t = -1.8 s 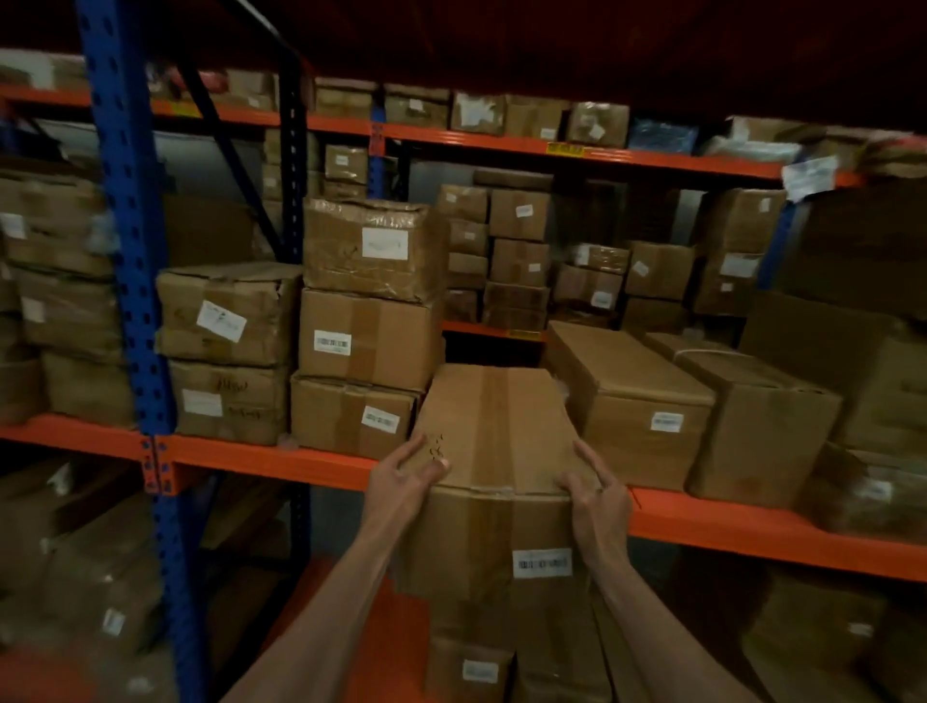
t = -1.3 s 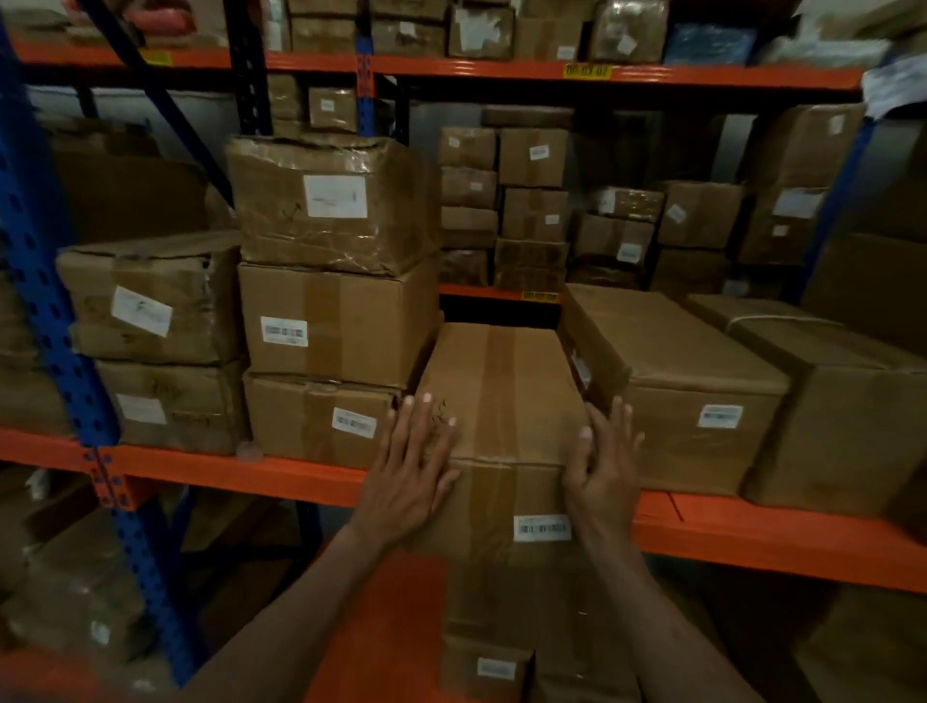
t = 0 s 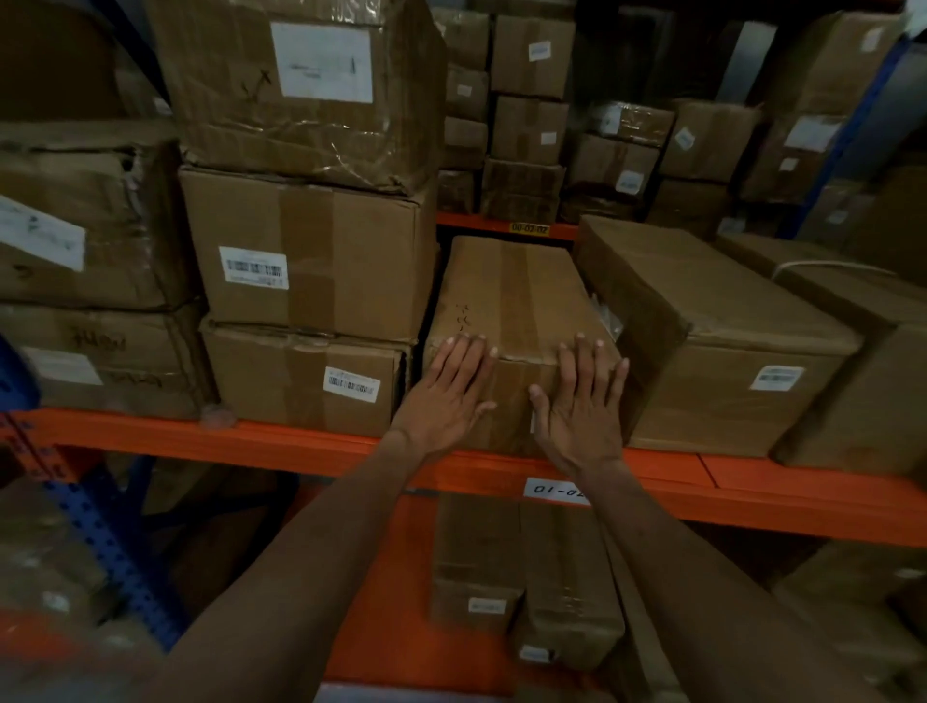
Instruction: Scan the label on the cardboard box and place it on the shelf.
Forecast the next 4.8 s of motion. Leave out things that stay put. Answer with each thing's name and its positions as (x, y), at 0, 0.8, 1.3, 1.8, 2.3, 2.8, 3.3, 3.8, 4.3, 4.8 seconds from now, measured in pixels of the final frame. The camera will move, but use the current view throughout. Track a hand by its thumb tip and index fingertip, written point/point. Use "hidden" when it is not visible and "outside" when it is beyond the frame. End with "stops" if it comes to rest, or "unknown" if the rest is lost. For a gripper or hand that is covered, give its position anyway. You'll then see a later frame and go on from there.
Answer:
taped cardboard box with barcode label: (514, 341) (538, 395) stops
left hand: (493, 398)/(487, 343) (535, 672)/(500, 610) outside outside outside outside outside outside outside outside
right hand: (538, 387)/(565, 346) (624, 653)/(652, 588) outside outside outside outside outside outside outside outside

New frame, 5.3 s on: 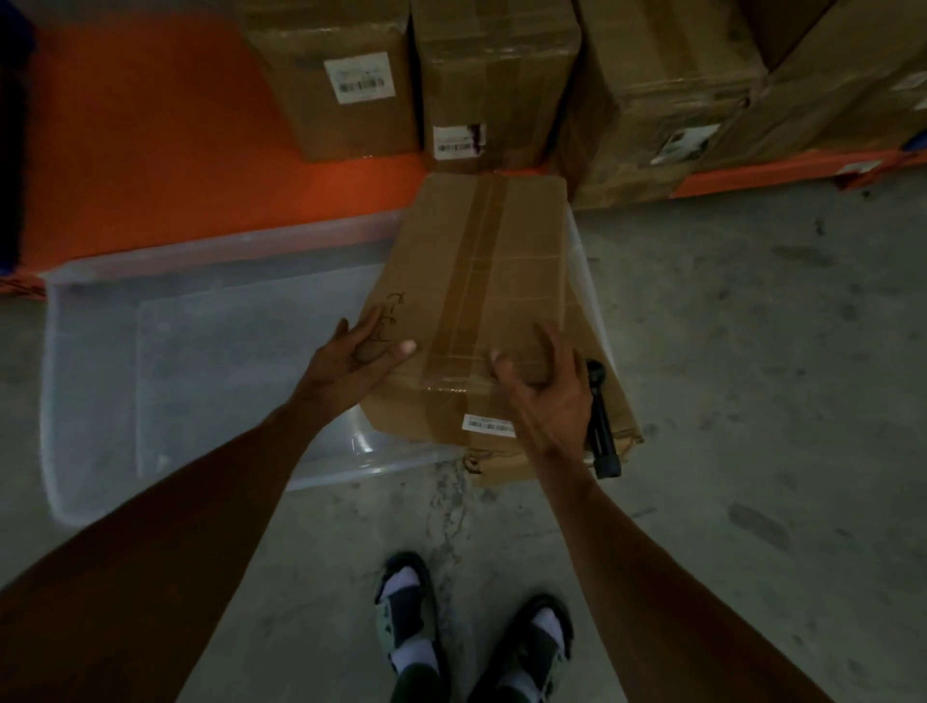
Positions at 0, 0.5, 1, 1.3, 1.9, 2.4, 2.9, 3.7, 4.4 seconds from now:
taped cardboard box with barcode label: (471, 312) (477, 315) (482, 318) (506, 277) hidden hidden hidden hidden hidden
left hand: (414, 346)/(383, 304) (420, 344)/(391, 295) (423, 317)/(398, 279) (432, 216)/(380, 165) unknown
right hand: (497, 351)/(544, 317) (491, 354)/(534, 309) (543, 329)/(568, 286) (674, 254)/(687, 192) unknown

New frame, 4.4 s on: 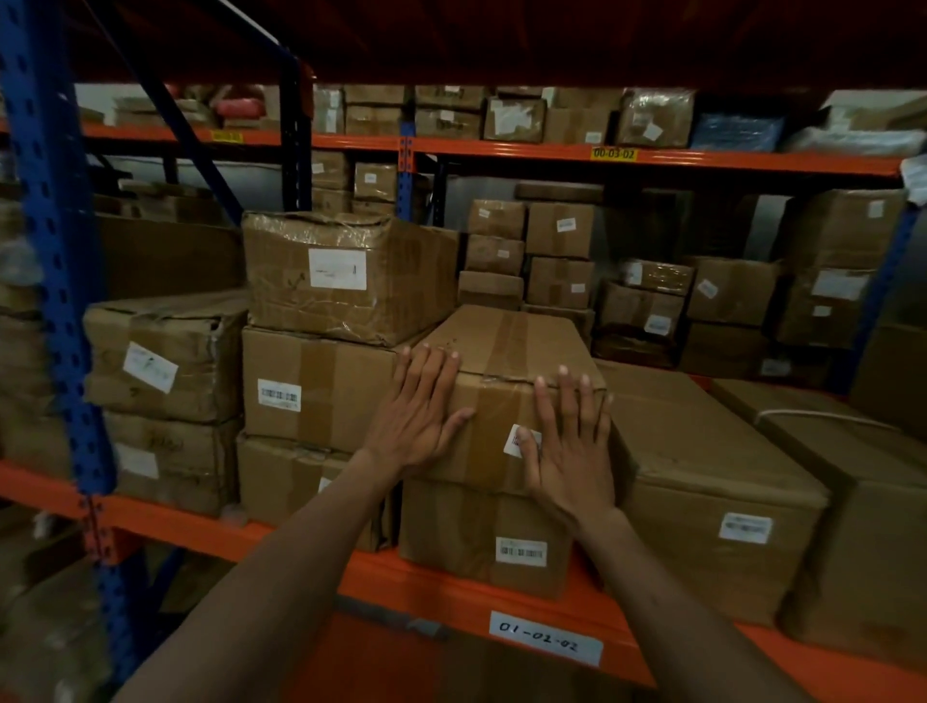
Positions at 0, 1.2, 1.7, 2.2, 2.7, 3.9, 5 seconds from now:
left hand: (470, 407)/(451, 356) (452, 537)/(445, 483) outside outside outside outside outside
right hand: (523, 431)/(547, 373) (544, 528)/(573, 474) outside outside outside outside outside

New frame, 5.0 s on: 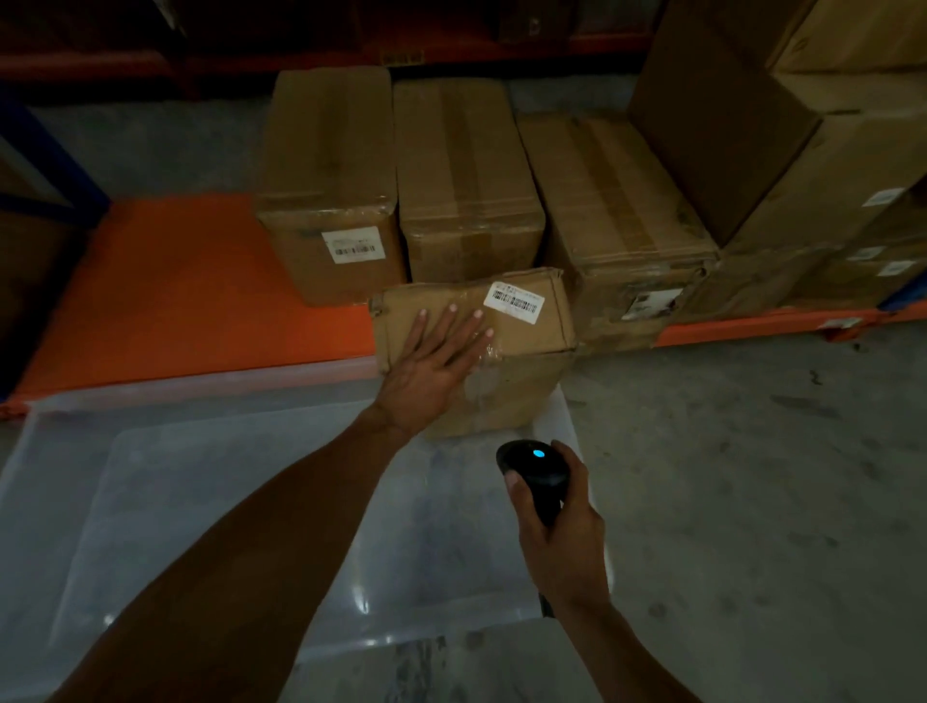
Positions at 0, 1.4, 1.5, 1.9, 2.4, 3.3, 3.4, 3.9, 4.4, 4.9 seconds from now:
flatter worn cardboard box with tilted label: (475, 352) (476, 376) (478, 375) (472, 386) (476, 392) (489, 486) (492, 492) (536, 394) hidden hidden
black handheld barcode scanner: (540, 483) (469, 496) (468, 496) (476, 527) stops
left hand: (461, 367)/(483, 328) (480, 355)/(487, 307) (479, 355)/(486, 307) (477, 360)/(485, 314) (424, 308)/(404, 299) (425, 481)/(427, 460) (427, 496)/(431, 477) (423, 419)/(424, 372) unknown
right hand: (515, 478)/(553, 440) (450, 490)/(469, 460) (449, 490)/(469, 456) (510, 420)/(522, 402) (532, 316)/(576, 288) (540, 472)/(547, 459) (545, 489)/(552, 470) (656, 405)/(654, 369) unknown

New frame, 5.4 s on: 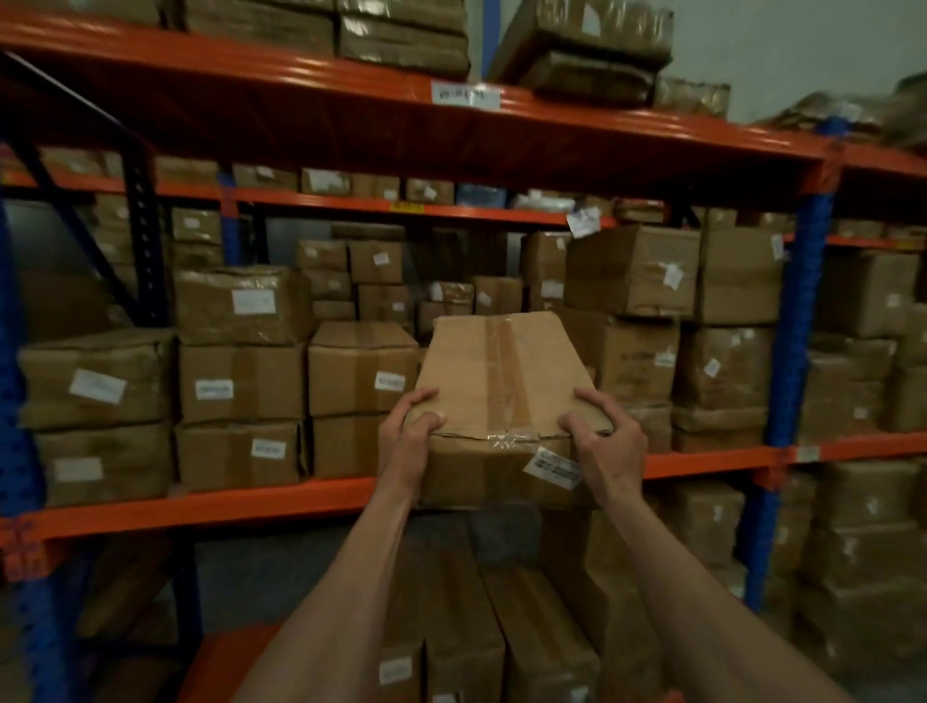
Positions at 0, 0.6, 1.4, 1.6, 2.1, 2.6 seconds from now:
flatter worn cardboard box with tilted label: (504, 413) (397, 308) (357, 315) stops
left hand: (441, 414)/(442, 388) (355, 300)/(353, 282) (339, 315)/(327, 284) (342, 334)/(334, 303) (342, 341)/(331, 311) (342, 357)/(333, 329)
right hand: (565, 414)/(569, 389) (441, 301)/(443, 289) (386, 305)/(389, 282) (378, 306)/(386, 281) (372, 321)/(378, 292) (374, 346)/(384, 315)

